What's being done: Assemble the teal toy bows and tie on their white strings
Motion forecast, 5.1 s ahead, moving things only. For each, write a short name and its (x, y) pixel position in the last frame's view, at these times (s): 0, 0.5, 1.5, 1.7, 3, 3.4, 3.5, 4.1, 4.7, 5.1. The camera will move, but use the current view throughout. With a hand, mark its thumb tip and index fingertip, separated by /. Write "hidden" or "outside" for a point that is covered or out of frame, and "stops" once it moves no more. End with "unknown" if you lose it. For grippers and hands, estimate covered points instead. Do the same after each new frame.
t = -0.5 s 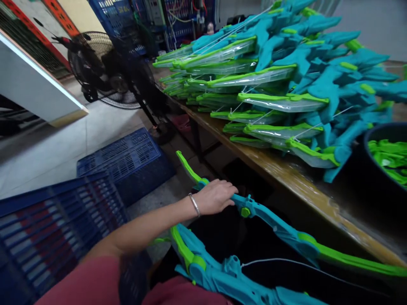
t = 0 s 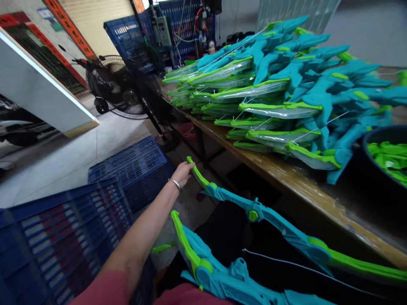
teal and green toy bow: (256, 212) (268, 229) (220, 292) (217, 289) (203, 278) (199, 278) (198, 277) (192, 277) (189, 277) hidden
white string: hidden hidden (282, 291) (282, 292) hidden hidden hidden hidden (241, 255) (253, 246)
left hand: (195, 157)/(193, 157) (175, 160)/(174, 162) (185, 229)/(188, 227) (184, 228)/(187, 226) (184, 225)/(182, 220) unknown

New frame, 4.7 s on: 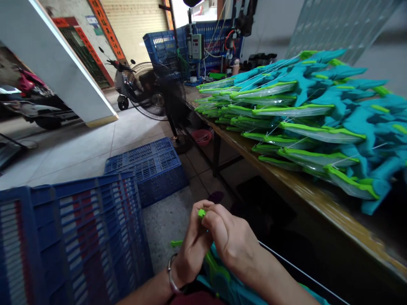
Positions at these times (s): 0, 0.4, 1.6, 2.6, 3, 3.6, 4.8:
teal and green toy bow: (232, 284) hidden (245, 277) (246, 281) (245, 280) (241, 280) (235, 282)
white string: (299, 269) (306, 263) (326, 265) (323, 268) (327, 272) (321, 270) (315, 264)
right hand: (210, 227)/(202, 222) (210, 214)/(203, 209) (224, 195)/(220, 200) (215, 210)/(223, 217) (215, 206)/(223, 218) (223, 215)/(221, 222) (220, 217)/(217, 229)

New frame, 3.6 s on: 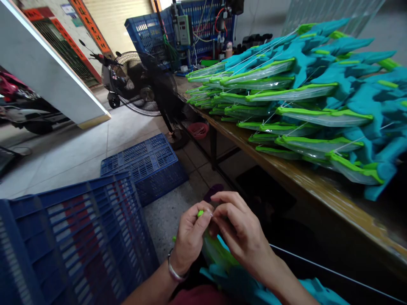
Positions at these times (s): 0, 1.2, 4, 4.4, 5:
teal and green toy bow: (312, 292) (312, 292) hidden (269, 289) outside
white string: (324, 271) (317, 261) hidden hidden hidden

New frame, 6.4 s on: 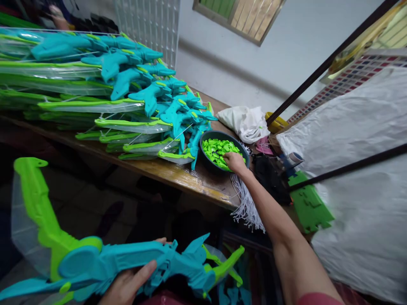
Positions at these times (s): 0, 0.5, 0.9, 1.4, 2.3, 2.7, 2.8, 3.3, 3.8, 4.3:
teal and green toy bow: (162, 263) (159, 257) (163, 255) (159, 265) (157, 275) (155, 278) (154, 278) (157, 271) (161, 270) (158, 272)
small green plastic cap: hidden hidden (209, 176) (175, 254) (164, 278) (158, 288) (158, 286) (160, 288) (166, 288) (164, 290)
left hand: (154, 263)/(160, 241) (152, 249)/(160, 230) (156, 244)/(159, 221) (159, 267)/(166, 241) (157, 271)/(167, 264) (155, 277)/(165, 270) (157, 279)/(167, 265) (167, 296)/(170, 269) (169, 299)/(173, 273) (165, 297)/(169, 275)
right hand: (221, 158)/(223, 157) (219, 154)/(222, 153) (204, 168)/(205, 170) (175, 254)/(176, 250) (171, 288)/(166, 283) (173, 294)/(160, 284) (172, 293)/(159, 284) (177, 296)/(160, 291) (183, 296)/(166, 291) (171, 290)/(165, 268)

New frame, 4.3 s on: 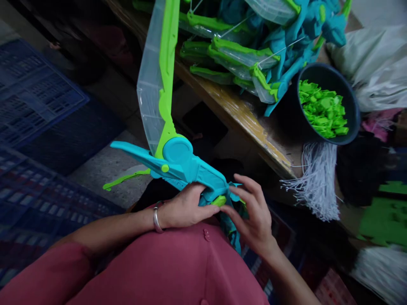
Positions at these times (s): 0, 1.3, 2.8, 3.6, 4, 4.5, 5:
teal and green toy bow: (215, 188) (215, 193) (222, 177) (220, 180) (219, 181) (219, 182) (213, 181)
small green plastic cap: (219, 202) (222, 187) hidden hidden hidden hidden hidden
small green plastic cap: hidden hidden (246, 182) (227, 186) (224, 186) (223, 188) (214, 182)
left hand: (220, 206)/(223, 195) (217, 194)/(222, 186) (225, 183)/(231, 167) (221, 189)/(227, 169) (222, 192)/(224, 171) (222, 193)/(224, 176) (214, 181)/(213, 171)
right hand: (225, 205)/(227, 189) (266, 175)/(261, 179) (239, 182)/(237, 175) (232, 185)/(232, 184) (229, 183)/(230, 181) (223, 186)/(226, 174) (240, 184)/(239, 171)

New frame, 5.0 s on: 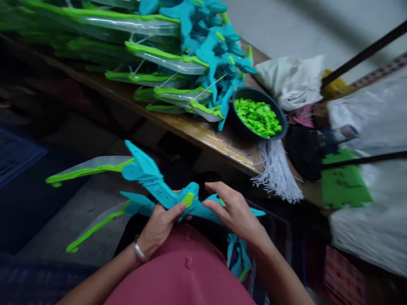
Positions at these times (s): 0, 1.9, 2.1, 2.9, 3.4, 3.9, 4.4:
teal and green toy bow: (188, 200) (162, 252) (155, 243) (143, 235) (149, 234) stops
white string: hidden (200, 198) (180, 243) (185, 214) (189, 211) stops
small green plastic cap: hidden (159, 245) (149, 244) hidden hidden hidden hidden
left hand: (187, 199)/(187, 189) (194, 250)/(188, 235) (180, 236)/(176, 228) (146, 235)/(156, 221) (150, 235)/(157, 232) stops
right hand: (208, 195)/(207, 183) (209, 190)/(202, 185) (224, 179)/(219, 176) (244, 192)/(241, 191) (240, 187)/(236, 190) (241, 187)/(237, 191) (239, 186)/(236, 186)

